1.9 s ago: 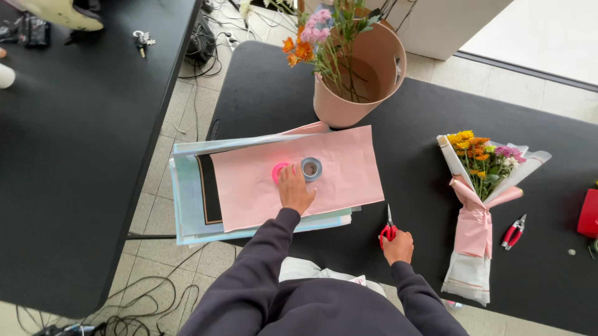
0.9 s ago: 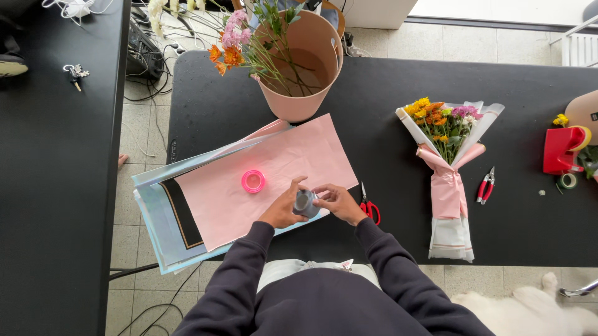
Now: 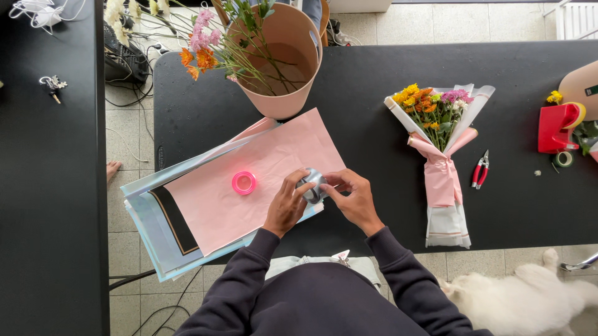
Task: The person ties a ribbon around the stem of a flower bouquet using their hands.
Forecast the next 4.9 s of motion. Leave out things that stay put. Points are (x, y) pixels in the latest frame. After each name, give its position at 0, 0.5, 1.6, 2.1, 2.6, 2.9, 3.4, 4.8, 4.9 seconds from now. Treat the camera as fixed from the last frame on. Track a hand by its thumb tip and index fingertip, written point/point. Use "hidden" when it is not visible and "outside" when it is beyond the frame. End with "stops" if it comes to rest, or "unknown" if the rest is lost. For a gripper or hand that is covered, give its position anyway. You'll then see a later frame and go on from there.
silver-blue ribbon roll: (312, 186) (316, 181) (320, 191) (322, 191) (323, 189) (323, 188) (326, 191) (314, 175) (313, 174)
left hand: (310, 192)/(315, 183) (316, 205)/(304, 165) (322, 193)/(322, 172) (326, 193)/(327, 172) (327, 191)/(326, 171) (328, 194)/(327, 171) (331, 198)/(333, 175) (302, 174)/(307, 158) (298, 173)/(307, 159)
right hand: (321, 186)/(323, 175) (318, 195)/(327, 173) (336, 190)/(329, 184) (341, 191)/(333, 187) (340, 189)/(334, 186) (342, 189)/(341, 190) (341, 192)/(339, 191) (370, 174)/(366, 177) (374, 172)/(369, 175)

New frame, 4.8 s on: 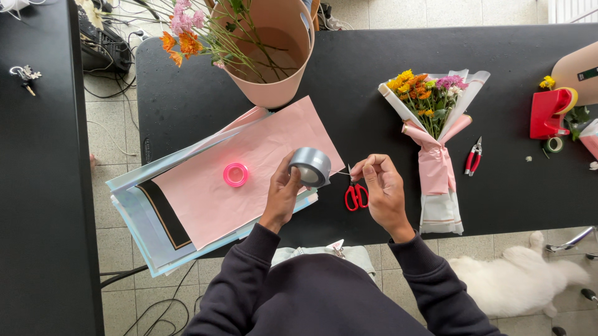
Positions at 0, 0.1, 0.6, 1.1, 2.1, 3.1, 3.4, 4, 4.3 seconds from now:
left hand: (296, 166)/(302, 149) (293, 165)/(301, 150) (296, 163)/(307, 158) (296, 169)/(304, 150) (305, 171)/(313, 158) (329, 184)/(315, 155) (327, 184)/(313, 159) (323, 181)/(301, 155) (324, 185)/(303, 156)
right hand: (366, 164)/(362, 168) (371, 163)/(366, 166) (367, 165)/(366, 164) (333, 184)/(336, 176) (338, 182)/(337, 184) (332, 186)/(333, 187) (332, 189)/(334, 189) (329, 176)/(334, 168) (325, 181)/(328, 176)

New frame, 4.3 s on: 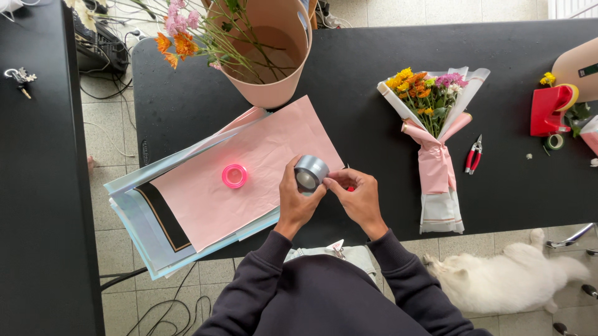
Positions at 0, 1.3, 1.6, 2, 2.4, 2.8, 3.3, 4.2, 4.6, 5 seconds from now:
left hand: (324, 185)/(302, 156) (328, 183)/(316, 162) (324, 182)/(312, 160) (325, 184)/(309, 160) (327, 188)/(312, 163) (324, 192)/(312, 164) (326, 191)/(314, 163) (320, 186)/(317, 163) stops
right hand: (325, 181)/(327, 176) (342, 182)/(339, 186) (333, 183)/(337, 172) (325, 180)/(328, 177) (333, 178)/(334, 182) (334, 185)/(333, 187) (328, 178)/(328, 179) (336, 180)/(331, 183) (341, 177)/(333, 175) (325, 178)/(326, 180)

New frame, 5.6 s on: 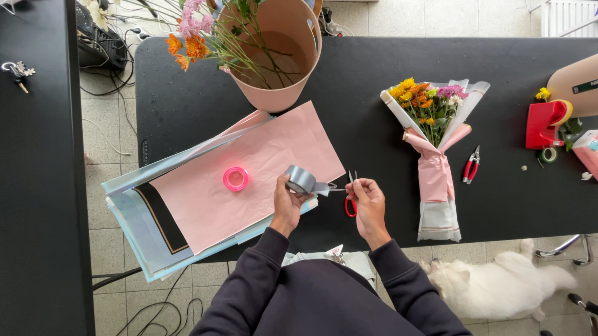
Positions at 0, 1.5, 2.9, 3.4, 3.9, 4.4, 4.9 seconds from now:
red-handled scissors: (352, 198) (352, 198) (352, 198) (352, 198) (356, 192) (338, 207) (331, 204)
silver-blue ribbon roll: (300, 181) (292, 196) (310, 190) stops
left hand: (289, 174)/(293, 172) (305, 202)/(302, 184) (316, 186)/(312, 192) stops
right hand: (355, 182)/(356, 182) (348, 195)/(349, 196) (323, 191)/(327, 187) (333, 189)/(335, 188) (348, 203)/(355, 200) (328, 213)/(332, 220) (321, 215)/(325, 215)

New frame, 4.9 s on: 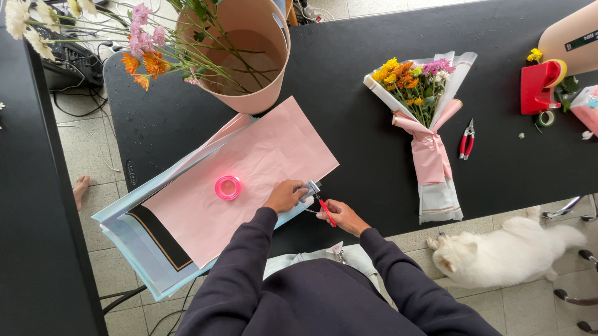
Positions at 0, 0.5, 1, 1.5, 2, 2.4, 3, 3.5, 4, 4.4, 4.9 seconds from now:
red-handled scissors: (323, 206) (326, 205) (335, 203) (328, 209) (325, 210) (320, 204) (319, 205) (318, 203) (339, 192) (348, 189) (348, 189)
left hand: (306, 188)/(306, 195) (308, 188)/(307, 194) (306, 188)/(306, 192) (305, 184)/(305, 190) (306, 188)/(305, 187) (307, 189)/(304, 187) (306, 187)/(303, 184) (306, 186)/(303, 183) (306, 182)/(300, 183) (305, 174)/(300, 172) (302, 209)/(291, 187)
right hand: (316, 216)/(321, 215) (320, 215)/(325, 219) (327, 207)/(335, 216) (322, 214)/(331, 221) (318, 214)/(322, 223) (313, 206)/(315, 216) (312, 205)/(313, 217) (311, 206)/(315, 217) (335, 201)/(343, 201) (333, 187)/(338, 183) (307, 175)/(313, 164)

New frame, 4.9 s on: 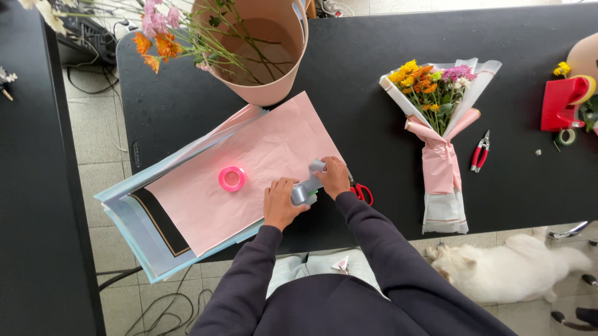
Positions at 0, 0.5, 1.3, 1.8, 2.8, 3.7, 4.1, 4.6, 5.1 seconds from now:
silver-blue ribbon roll: (301, 194) (332, 192) (474, 181) (466, 184) (488, 186) (485, 193) (483, 193) (488, 178) (423, 179)
silver-blue ribbon scrap: (318, 167) (376, 156) (530, 155) stops
silver-blue ribbon scrap: hidden (347, 174) (504, 164) (500, 161) (515, 157) (496, 180) (513, 179) stops
left hand: (306, 207)/(298, 184) (339, 201)/(330, 186) (486, 191)/(470, 173) (483, 189)/(460, 180) (505, 193)/(480, 181) (502, 201)/(477, 189) (500, 200)/(475, 188) (498, 173)/(485, 172) (432, 182)/(416, 169)
right hand: (315, 173)/(321, 163) (371, 158)/(374, 155) (503, 166)/(523, 169) (505, 163)/(501, 160) (507, 170)/(514, 163) (498, 179)/(502, 175) (506, 184)/(530, 169) (506, 181)/(498, 164) (431, 179)/(418, 173)

